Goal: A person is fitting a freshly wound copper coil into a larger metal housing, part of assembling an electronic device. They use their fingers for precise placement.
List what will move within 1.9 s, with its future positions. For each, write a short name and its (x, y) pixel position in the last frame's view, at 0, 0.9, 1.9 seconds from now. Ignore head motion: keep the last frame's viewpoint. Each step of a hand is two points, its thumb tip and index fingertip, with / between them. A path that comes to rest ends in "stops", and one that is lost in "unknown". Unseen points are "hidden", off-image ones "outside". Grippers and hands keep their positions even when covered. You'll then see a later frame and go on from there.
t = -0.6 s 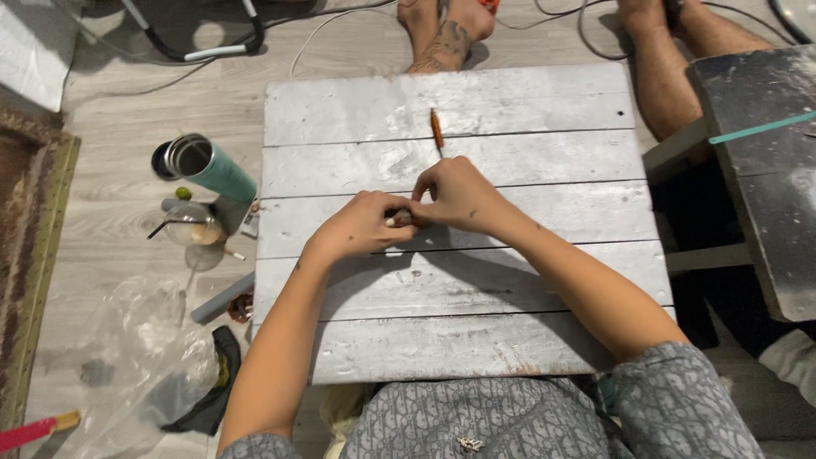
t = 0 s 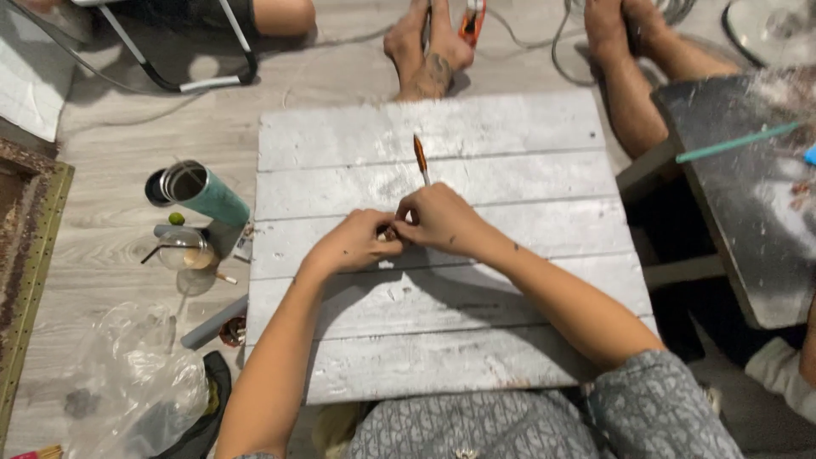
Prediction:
motor armature with copper windings: (388, 231) (382, 201) (309, 149)
left hand: (412, 247)/(402, 240) (392, 208)/(385, 199) (313, 155)/(299, 153)
right hand: (393, 228)/(400, 225) (398, 227)/(391, 223) (355, 175)/(353, 187)

